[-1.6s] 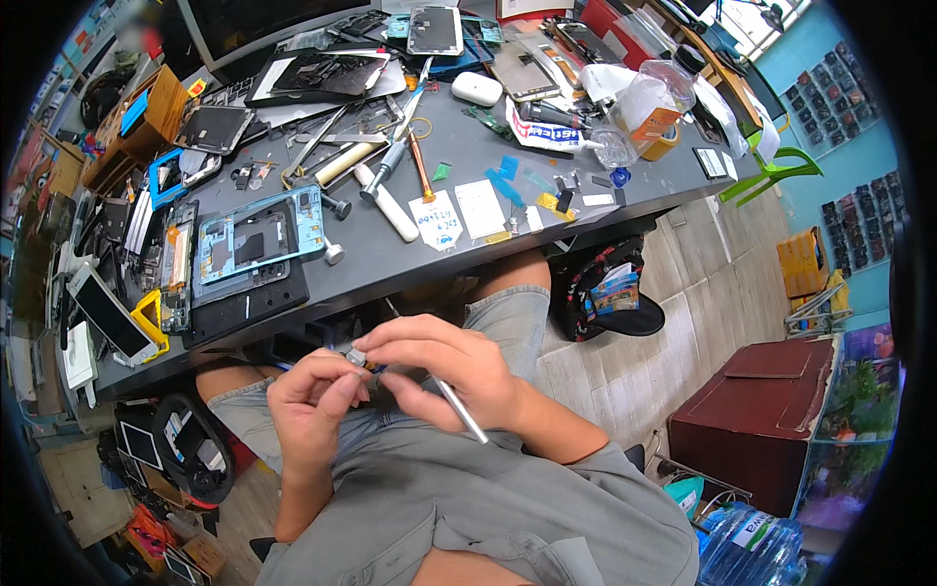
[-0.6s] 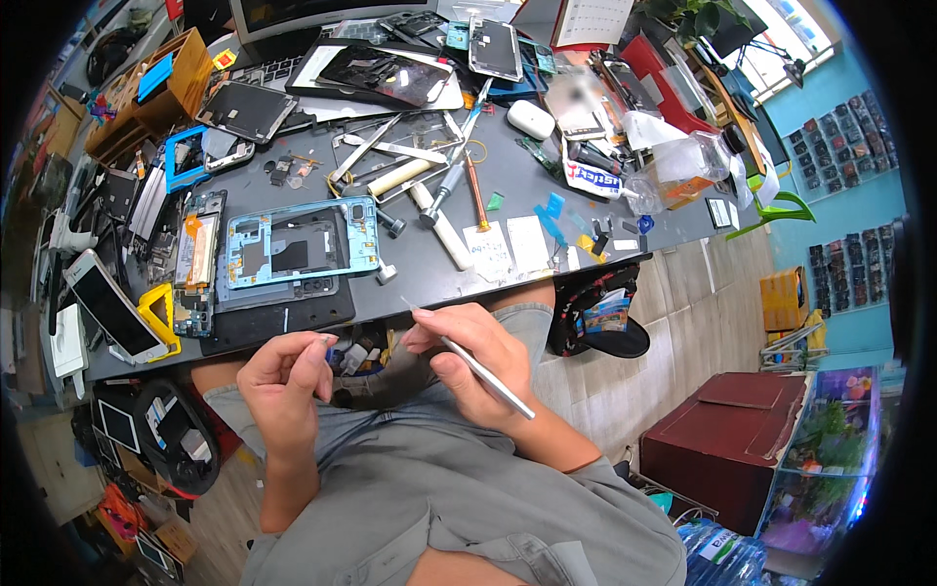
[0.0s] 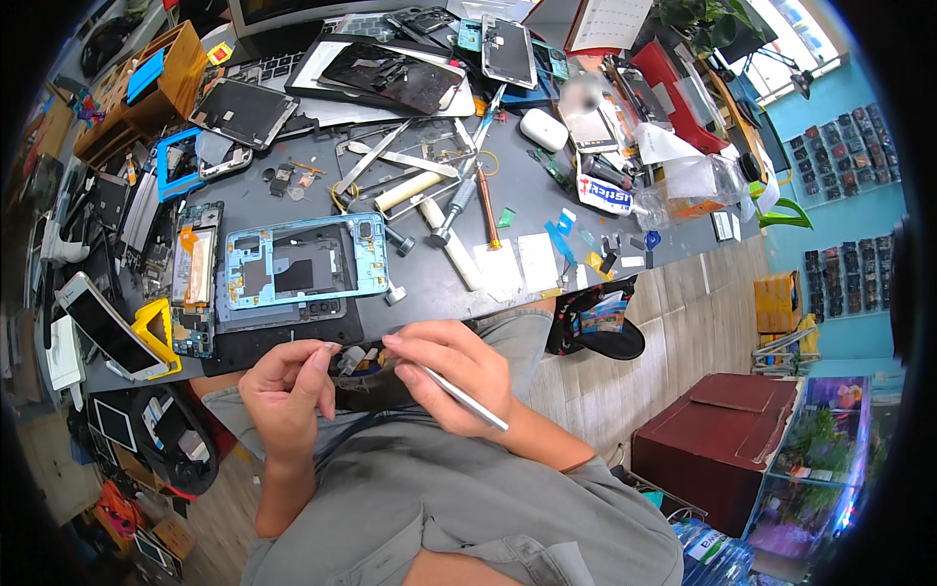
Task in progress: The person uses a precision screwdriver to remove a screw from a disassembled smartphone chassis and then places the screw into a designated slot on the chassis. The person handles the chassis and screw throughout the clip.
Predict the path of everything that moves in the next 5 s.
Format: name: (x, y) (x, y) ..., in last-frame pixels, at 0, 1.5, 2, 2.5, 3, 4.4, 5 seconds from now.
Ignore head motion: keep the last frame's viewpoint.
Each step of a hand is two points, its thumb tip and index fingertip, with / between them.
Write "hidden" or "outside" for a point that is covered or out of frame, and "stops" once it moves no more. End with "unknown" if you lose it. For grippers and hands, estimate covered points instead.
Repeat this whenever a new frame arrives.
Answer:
silver precision knife: (447, 387) (382, 382) (397, 397) (429, 342) (396, 362) (374, 347) (374, 346)
tiny light blue phone part: hidden hidden (374, 416) (348, 368) (337, 338) stops
left hand: (315, 352)/(325, 345) (313, 371)/(330, 374) (358, 418)/(373, 411) (329, 377)/(343, 366) (325, 352)/(332, 338) stops
right hand: (399, 371)/(392, 338) (401, 395)/(402, 403) (407, 404)/(401, 398) (430, 365)/(415, 339) (400, 373)/(380, 342) (384, 365)/(355, 326) (382, 364)/(359, 324)

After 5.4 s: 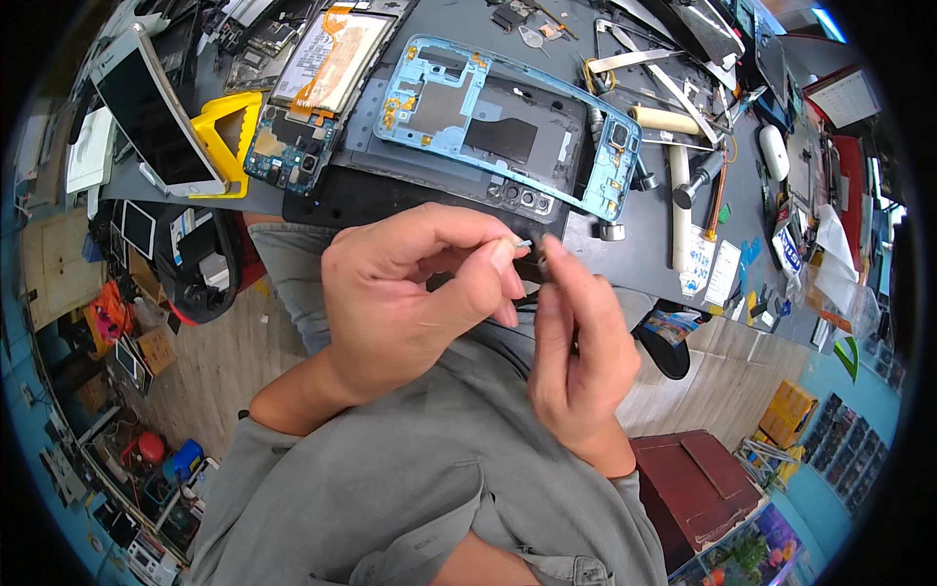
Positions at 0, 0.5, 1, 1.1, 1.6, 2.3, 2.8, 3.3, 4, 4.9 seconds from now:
left hand: (495, 254)/(509, 239) (491, 248)/(507, 239) (497, 253)/(507, 243) (498, 252)/(511, 244) (496, 248)/(509, 243) (503, 245)/(511, 240) (497, 236)/(509, 232) (503, 244)/(508, 230) (501, 243)/(508, 236) (498, 235)/(513, 233)
right hand: (535, 287)/(550, 233) (533, 296)/(546, 239) (540, 291)/(554, 233) (541, 295)/(558, 241) (534, 308)/(547, 248) stops

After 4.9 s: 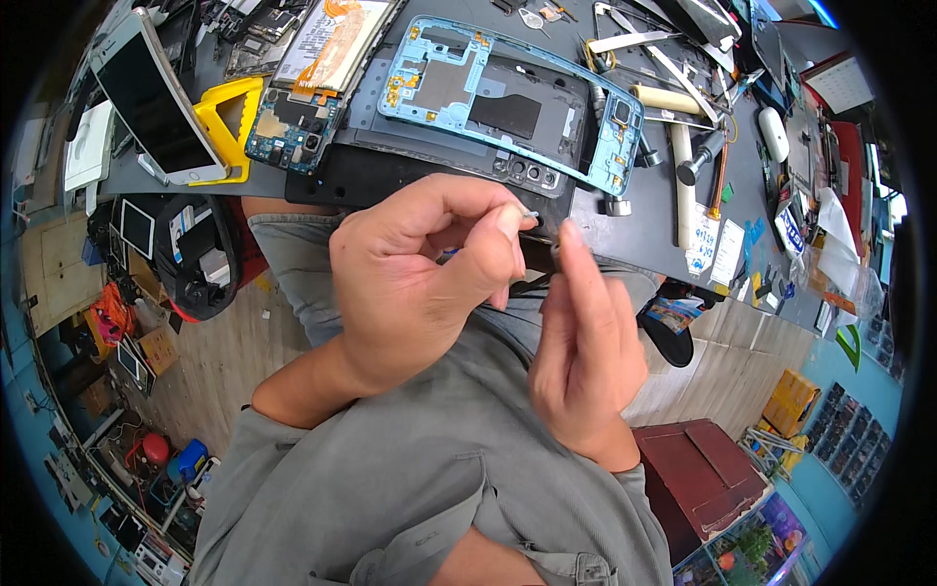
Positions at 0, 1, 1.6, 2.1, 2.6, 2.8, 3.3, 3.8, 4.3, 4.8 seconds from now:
silver precision knife: (556, 253) (525, 275) (551, 262) (627, 288) (635, 285) (612, 285) (537, 296) (548, 299) (556, 307) (557, 319)
tiny light blue phone part: (530, 214) (484, 234) (500, 247) (566, 272) (563, 260) (550, 261) (492, 278) (502, 274) (503, 282) (505, 290)
left hand: (504, 209)/(518, 209) (446, 235)/(462, 223) (470, 252)/(483, 239) (528, 279)/(532, 272) (544, 300)/(536, 271) (522, 295)/(522, 280) (483, 295)/(485, 288) (489, 292)/(497, 285) (488, 295)/(494, 287) (494, 301)/(500, 294)
right hand: (539, 282)/(560, 220) (530, 303)/(545, 241) (532, 294)/(548, 229) (566, 284)/(576, 247) (579, 264)/(569, 251) (558, 268)/(545, 256) (504, 289)/(505, 271) (510, 285)/(509, 271) (513, 289)/(515, 274) (510, 299)/(519, 282)

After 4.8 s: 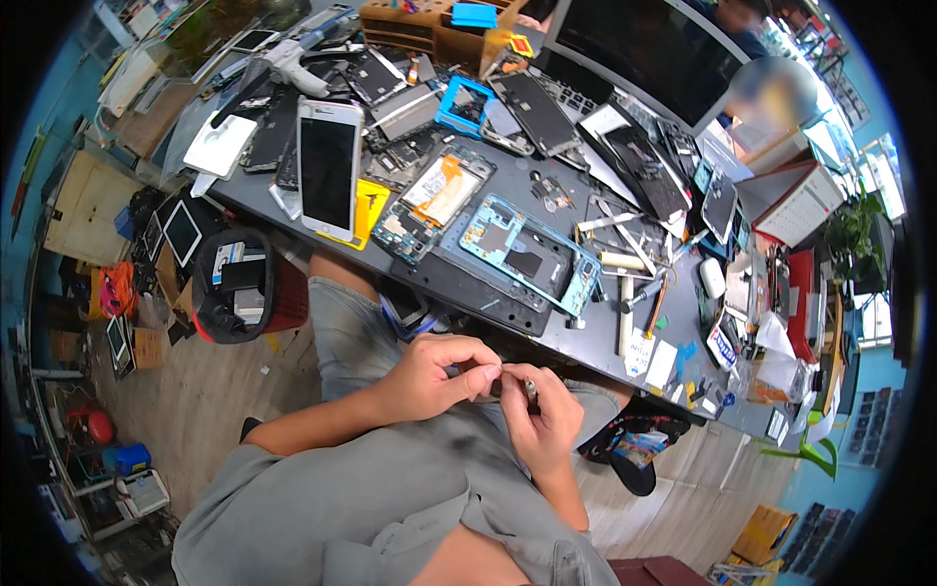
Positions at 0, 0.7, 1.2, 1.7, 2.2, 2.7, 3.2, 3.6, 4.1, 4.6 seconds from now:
silver precision knife: (531, 393) (518, 392) (529, 387) (587, 330) (595, 285) (607, 326) stops
tiny light blue phone part: (501, 369) (495, 368) (498, 375) hidden hidden hidden (507, 376) (535, 376) (571, 380) (574, 371)
left hand: (493, 374)/(497, 372) (488, 373)/(486, 373) (490, 368)/(493, 375) (481, 370)/(485, 378) (476, 374)/(477, 383) (486, 372)/(486, 381) (497, 374)/(499, 376) (498, 358)/(478, 361) (487, 249)/(490, 228) (489, 265)/(500, 245)
right hand: (503, 378)/(511, 363) (499, 388)/(507, 364) (514, 381)/(528, 356) (581, 359)/(613, 320) (585, 324)/(608, 296) (563, 354)/(596, 333) (521, 393)/(532, 379) (537, 391)/(548, 377) (571, 386)/(582, 376) (576, 380)/(587, 367)

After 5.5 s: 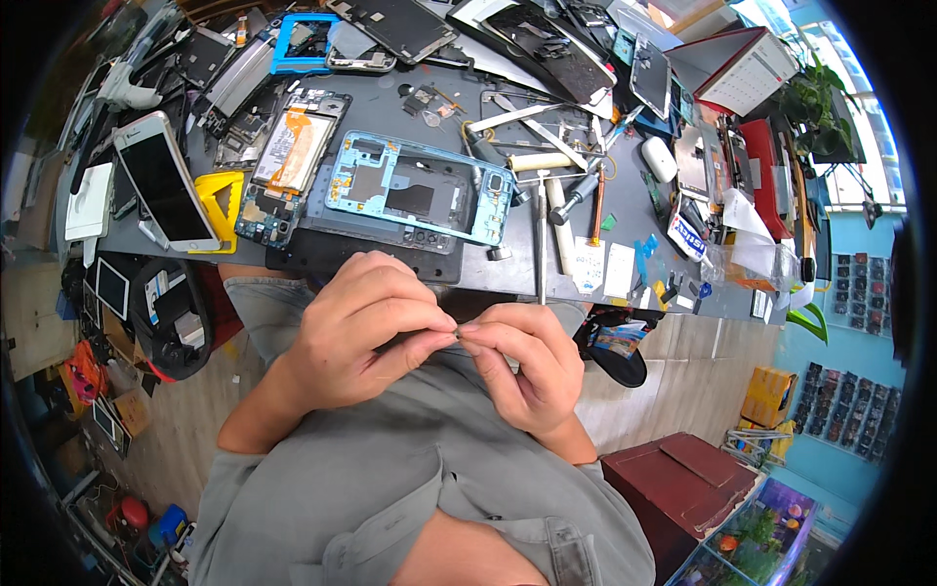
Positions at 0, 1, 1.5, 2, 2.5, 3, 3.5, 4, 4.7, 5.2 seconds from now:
light blue phone chassis frame: (420, 189) (423, 183) (426, 196) (473, 358) (470, 363) (465, 361) (469, 359) (465, 368) (469, 384) (468, 384)
tiny light blue phone part: (457, 333) (499, 324) (532, 330) (580, 347) (566, 351) (506, 382) (494, 388) (490, 367) (472, 352) (468, 351)
left hand: (444, 341)/(442, 319) (383, 140)/(402, 121) (385, 147)/(401, 121) (419, 317)/(437, 300) (431, 320)/(446, 309) (443, 332)/(457, 312) (445, 341)/(458, 307) (445, 343)/(461, 314) (449, 355)/(467, 329) (449, 357)/(468, 331)
right hand: (471, 337)/(470, 323) (503, 329)/(512, 320) (534, 338)/(547, 324) (589, 353)/(584, 341) (572, 359)/(572, 344) (513, 380)/(514, 378) (493, 389)/(498, 384) (496, 369)/(497, 362) (488, 358)/(489, 346) (490, 358)/(488, 347)

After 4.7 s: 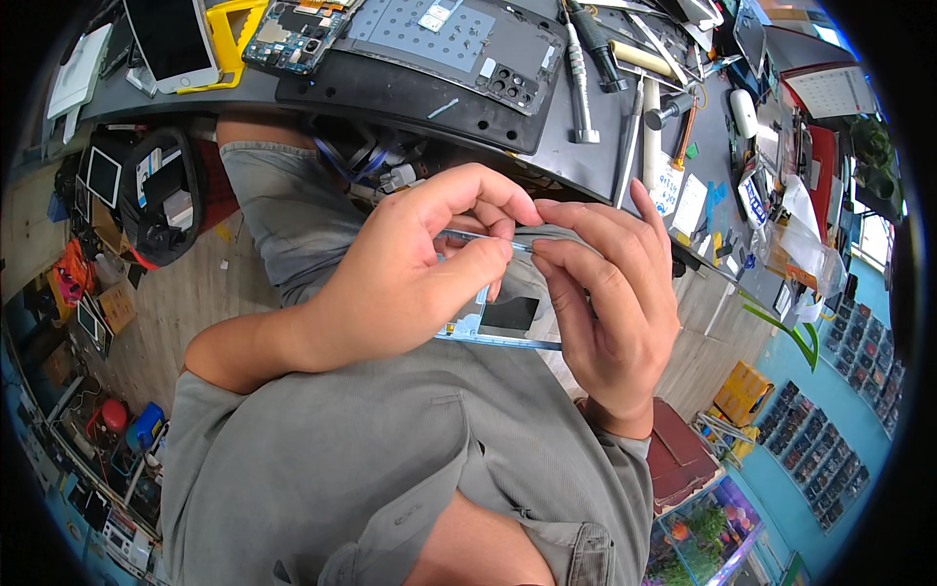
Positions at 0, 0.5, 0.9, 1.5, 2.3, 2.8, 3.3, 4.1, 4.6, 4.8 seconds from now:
left hand: (502, 248)/(529, 220) (502, 251)/(531, 222) (499, 253)/(532, 222) (501, 257)/(533, 228) (511, 266)/(535, 223) (511, 263)/(534, 223) (501, 259)/(521, 215) (499, 252)/(517, 206) (500, 259)/(522, 206) (500, 262)/(523, 205)

